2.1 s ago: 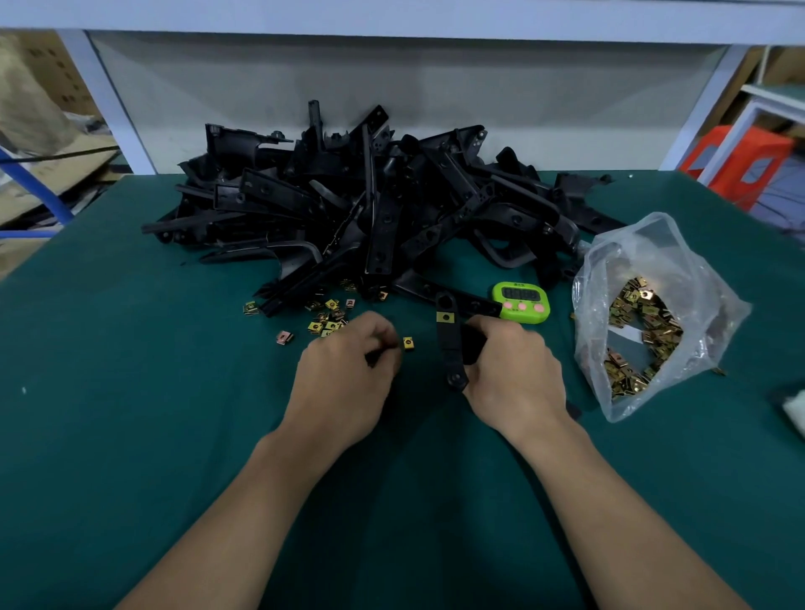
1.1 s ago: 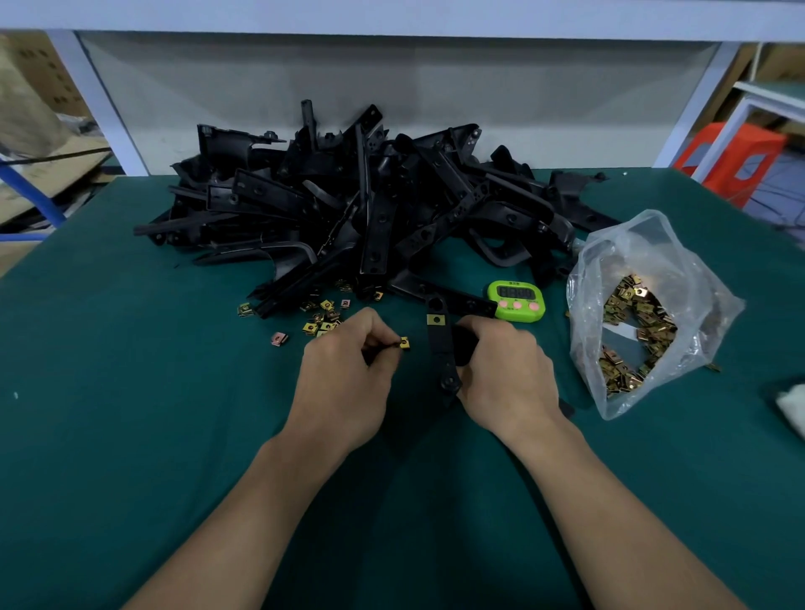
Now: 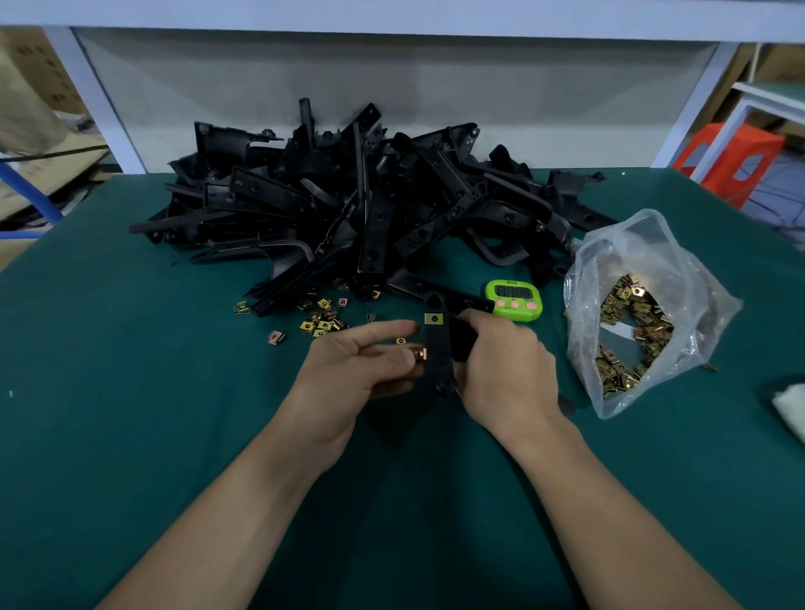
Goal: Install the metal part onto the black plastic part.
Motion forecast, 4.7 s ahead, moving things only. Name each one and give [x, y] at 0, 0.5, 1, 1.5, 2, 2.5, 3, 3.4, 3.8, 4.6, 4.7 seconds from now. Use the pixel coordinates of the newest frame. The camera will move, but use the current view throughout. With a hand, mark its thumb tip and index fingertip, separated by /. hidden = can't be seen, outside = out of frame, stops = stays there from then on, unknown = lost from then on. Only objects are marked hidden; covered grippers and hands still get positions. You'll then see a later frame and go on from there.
black plastic handle part: [453, 343] [453, 344] [456, 341] [456, 345] [446, 351] [451, 338] [444, 349] [446, 346] [452, 338] [452, 359] [462, 364]
small brass clip: [420, 353] [422, 354] [426, 357] [432, 362] [427, 373] [427, 355] [416, 371] [432, 366] [435, 355] [414, 352] [416, 345]
left hand: [411, 358]/[417, 330] [409, 335]/[425, 363] [415, 337]/[429, 366] [420, 348]/[430, 370] [420, 359]/[426, 385] [420, 346]/[429, 373] [410, 357]/[410, 388] [423, 350]/[426, 380] [413, 348]/[434, 370] [401, 355]/[402, 322] [401, 340]/[415, 321]
right hand: [463, 360]/[450, 330] [467, 357]/[451, 329] [471, 351]/[448, 312] [467, 351]/[458, 323] [472, 363]/[454, 340] [468, 346]/[454, 322] [460, 361]/[449, 343] [452, 354]/[447, 341] [460, 353]/[449, 327] [460, 370]/[445, 309] [459, 371]/[457, 315]

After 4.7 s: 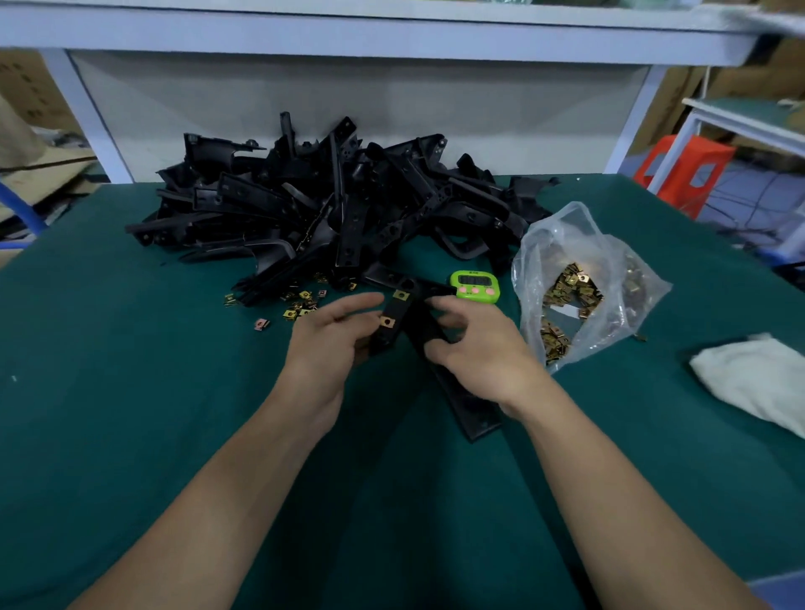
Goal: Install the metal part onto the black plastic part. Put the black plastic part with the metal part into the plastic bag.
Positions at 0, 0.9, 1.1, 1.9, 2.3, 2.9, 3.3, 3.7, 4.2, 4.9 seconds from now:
black plastic handle part: [428, 337] outside outside hidden hidden hidden hidden hidden hidden hidden
black plastic handle part: [400, 278] [400, 278] [400, 278] [400, 278] [400, 278] [391, 279] [386, 290] [422, 289] [409, 297] [410, 301]
left hand: [374, 317]/[386, 300] outside outside [704, 218]/[725, 234] [335, 276]/[347, 264] [332, 314]/[342, 304] [386, 332]/[383, 306] [357, 318]/[360, 311] [350, 300]/[348, 310] [356, 304]/[375, 294]
right hand: [426, 344]/[424, 297] outside outside [658, 259]/[654, 238] [419, 262]/[412, 240] [406, 288]/[407, 288] [365, 295]/[392, 283] [414, 307]/[416, 301] [428, 327]/[434, 306] [420, 319]/[428, 306]

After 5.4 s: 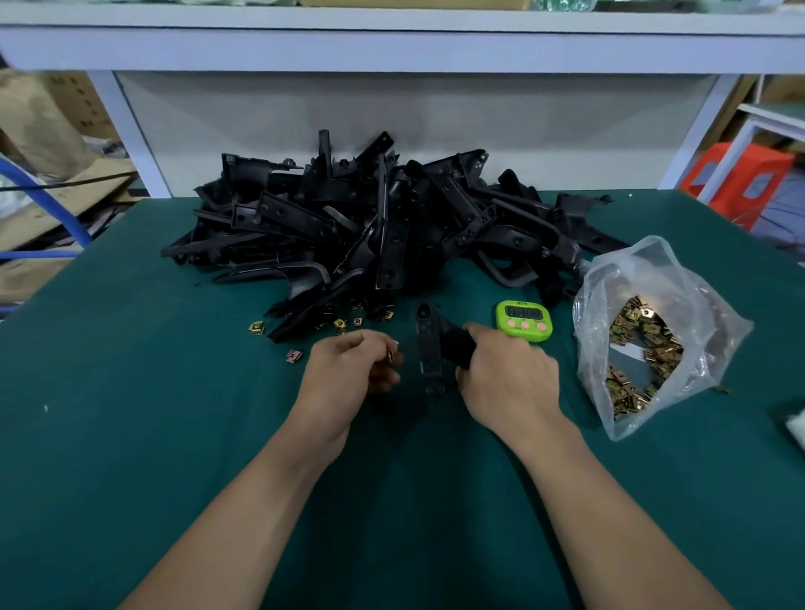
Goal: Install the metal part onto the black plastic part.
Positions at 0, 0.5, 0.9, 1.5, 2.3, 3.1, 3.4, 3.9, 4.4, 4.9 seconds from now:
black plastic handle part: [448, 346] [445, 349] [444, 350] [438, 356] [437, 356] [436, 350] [456, 340] [455, 340] [453, 343] [421, 359]
small brass clip: [391, 357] [410, 348] [407, 343] [412, 348] [404, 346] [414, 331] [438, 315] [436, 316] [435, 317] [403, 340]
left hand: [379, 349]/[398, 354] [403, 341]/[413, 339] [396, 337]/[406, 337] [399, 338]/[401, 329] [391, 339]/[390, 315] [385, 322]/[383, 304] [351, 353]/[362, 335] [343, 353]/[349, 350] [342, 331]/[345, 361] [395, 360]/[394, 359]
right hand: [465, 361]/[467, 351] [461, 361]/[462, 349] [464, 364]/[463, 351] [470, 372]/[467, 368] [479, 373]/[470, 370] [467, 371]/[466, 361] [473, 366]/[474, 358] [471, 367]/[471, 357] [469, 369]/[470, 357] [416, 364]/[429, 364]

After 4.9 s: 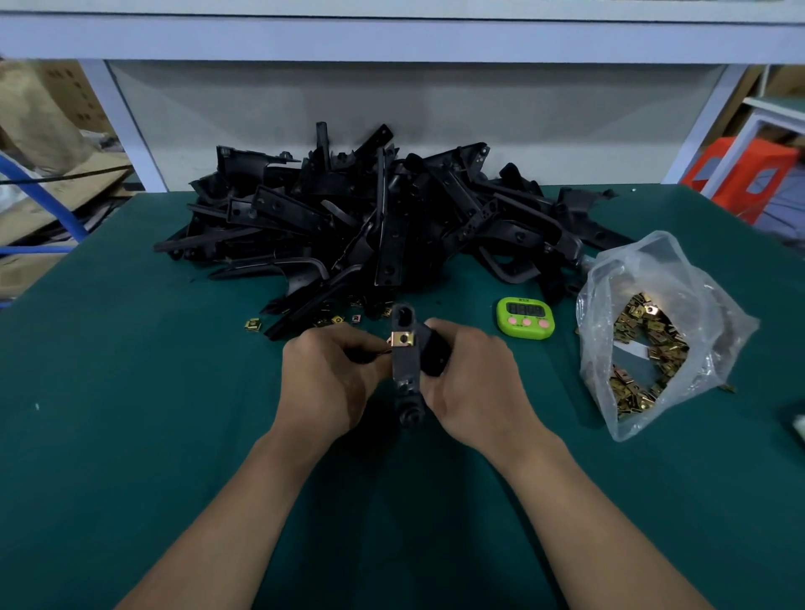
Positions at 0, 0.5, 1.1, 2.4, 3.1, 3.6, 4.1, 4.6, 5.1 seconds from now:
black plastic handle part: [420, 357] [421, 357] [480, 332] [458, 341] [441, 351] [448, 343] [439, 344] [429, 347] [437, 347]
small brass clip: [402, 338] [406, 341] [485, 275] [434, 328] [414, 347] [427, 325] [417, 324] [407, 339] [405, 332]
small brass clip: hidden hidden [374, 346] [427, 369] [433, 384] [432, 367] [416, 367] hidden hidden
left hand: [394, 359]/[393, 357] [402, 369]/[406, 362] [384, 349]/[387, 318] [430, 375]/[436, 347] [436, 398]/[445, 365] [427, 367]/[441, 342] [452, 369]/[438, 323] [432, 364]/[401, 360] [419, 358]/[424, 367]
right hand: [416, 362]/[429, 362] [413, 367]/[426, 368] [442, 351]/[448, 365] [478, 359]/[479, 350] [493, 362]/[475, 359] [474, 370]/[472, 358] [465, 373]/[463, 365] [464, 377]/[461, 364] [444, 380]/[452, 366]

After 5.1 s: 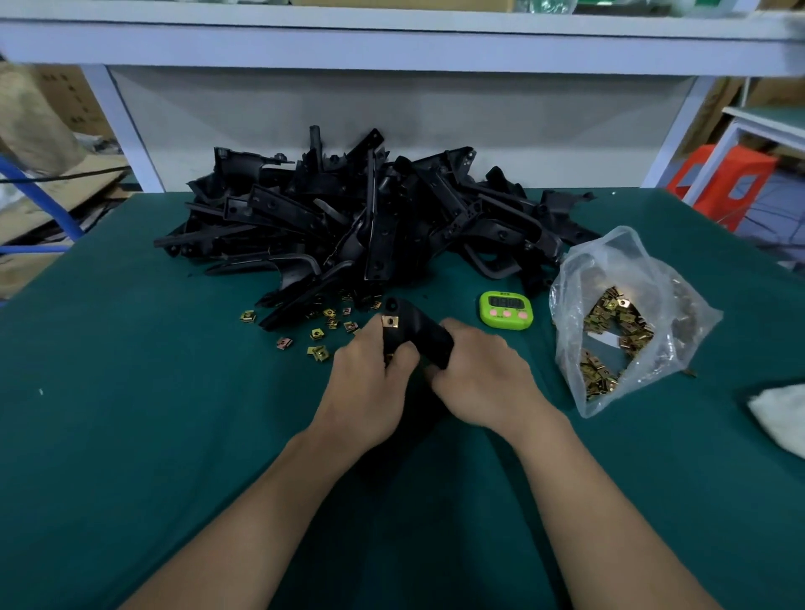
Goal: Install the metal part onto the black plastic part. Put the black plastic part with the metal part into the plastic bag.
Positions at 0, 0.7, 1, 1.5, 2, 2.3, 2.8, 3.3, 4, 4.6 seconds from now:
black plastic handle part: [421, 335] outside outside hidden hidden hidden hidden hidden hidden hidden
small brass clip: [391, 321] outside hidden hidden hidden hidden hidden hidden hidden hidden
handful of brass clips: hidden hidden hidden hidden hidden hidden hidden [521, 373] [403, 365] [399, 366]
left hand: [404, 345]/[409, 352] outside outside outside outside [461, 308]/[482, 310] [393, 350]/[392, 319] [398, 356]/[418, 327] [406, 340]/[409, 317] [416, 344]/[411, 331]
right hand: [429, 365]/[436, 353] outside outside outside [701, 294]/[701, 292] [601, 318]/[584, 329] [577, 368]/[568, 358] [507, 342]/[486, 355] [411, 328]/[399, 325] [402, 250]/[425, 244]

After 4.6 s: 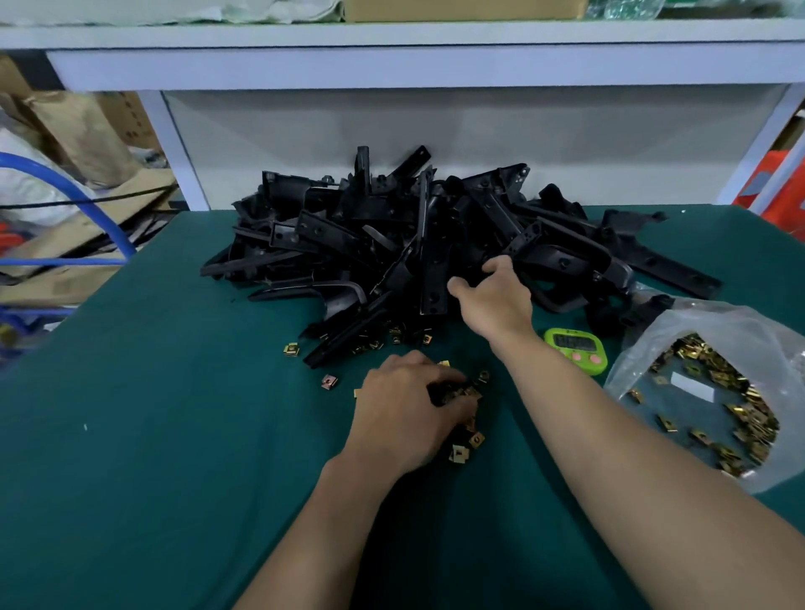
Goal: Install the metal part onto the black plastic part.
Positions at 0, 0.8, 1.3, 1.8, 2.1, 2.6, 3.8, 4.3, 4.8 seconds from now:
black plastic handle part: [475, 258] [473, 304] [472, 346] [378, 288] [418, 319] [450, 373] [472, 388] [468, 398] [472, 398]
small brass clip: hidden hidden hidden [349, 347] hidden hidden [432, 367] [428, 383] [434, 384]
left hand: [473, 391]/[466, 374] [408, 340]/[431, 343] [405, 357]/[420, 331] [334, 332]/[331, 336] [362, 344]/[362, 342] [432, 384]/[434, 396] [427, 367]/[439, 376] [421, 381]/[438, 390] [425, 381]/[437, 391]
right hand: [454, 279]/[478, 272] [542, 342]/[520, 324] [530, 399]/[505, 372] [463, 427]/[429, 394] [527, 356]/[511, 315] [453, 392]/[462, 334] [477, 405]/[475, 368] [475, 412]/[466, 367] [478, 410]/[475, 358]

